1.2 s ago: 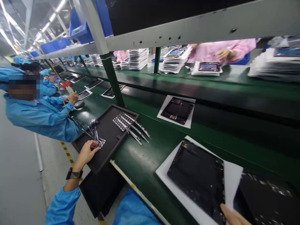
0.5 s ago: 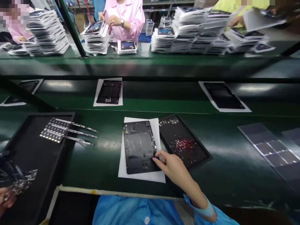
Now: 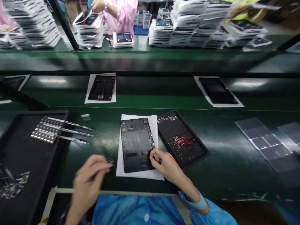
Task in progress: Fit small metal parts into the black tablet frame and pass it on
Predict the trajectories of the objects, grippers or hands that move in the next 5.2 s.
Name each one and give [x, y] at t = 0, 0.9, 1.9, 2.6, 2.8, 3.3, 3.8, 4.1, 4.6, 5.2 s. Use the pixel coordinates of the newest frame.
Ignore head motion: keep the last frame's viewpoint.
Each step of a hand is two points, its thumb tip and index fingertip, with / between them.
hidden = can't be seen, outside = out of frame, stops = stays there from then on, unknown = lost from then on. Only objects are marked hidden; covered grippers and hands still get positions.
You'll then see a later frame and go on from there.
black tablet frame on white sheet: [138, 145] [138, 138] stops
flex cable with small metal board: [109, 161] [147, 144] [152, 142] [151, 142] [150, 142] [150, 143] [150, 142] [150, 142] [151, 143] [149, 146]
left hand: [114, 163]/[123, 165] [146, 154]/[149, 157] [145, 154]/[147, 156] [144, 153]/[146, 155] [144, 153]/[147, 157] [144, 155]/[146, 156] [145, 154]/[145, 154] [146, 155]/[147, 156] [145, 156]/[147, 158] [142, 160]/[144, 160]
right hand: [151, 157]/[151, 160] [149, 156]/[147, 158] [153, 160]/[155, 164] [150, 156]/[150, 161] [149, 157]/[149, 162] [149, 158]/[149, 160] [153, 159]/[153, 157] [150, 158]/[152, 156] [150, 159]/[152, 158] [157, 157]/[153, 153]

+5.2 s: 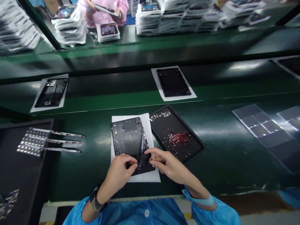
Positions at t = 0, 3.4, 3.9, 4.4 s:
black tablet frame on white sheet: [173, 82] hidden [126, 147] [129, 146]
flex cable with small metal board: [141, 149] [94, 93] stops
left hand: [136, 163]/[138, 163] outside [9, 216]/[8, 221] unknown

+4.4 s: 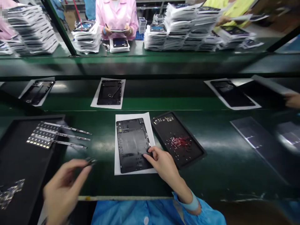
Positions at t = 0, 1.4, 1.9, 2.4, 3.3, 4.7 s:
right hand: [144, 153]/[147, 153] [144, 159]/[142, 162] [143, 160]/[142, 163] [143, 159]/[142, 164] [144, 160]/[143, 163] [154, 156]/[148, 154]

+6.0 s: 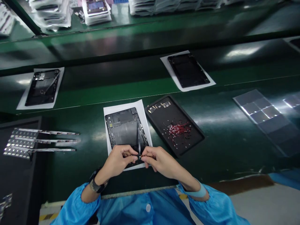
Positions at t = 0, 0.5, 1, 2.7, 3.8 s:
black tablet frame on white sheet: [188, 70] [188, 70] [188, 70] [179, 66] [128, 150]
flex cable with small metal board: [139, 141] [139, 141] [101, 87] stops
left hand: [138, 157]/[138, 157] [138, 157]/[139, 159] [121, 134]/[123, 131] [153, 73]/[153, 80] [109, 157]/[107, 150]
right hand: [141, 157]/[143, 161] [141, 158]/[144, 162] [157, 143]/[154, 144] [177, 78]/[175, 81] [150, 148]/[154, 153]

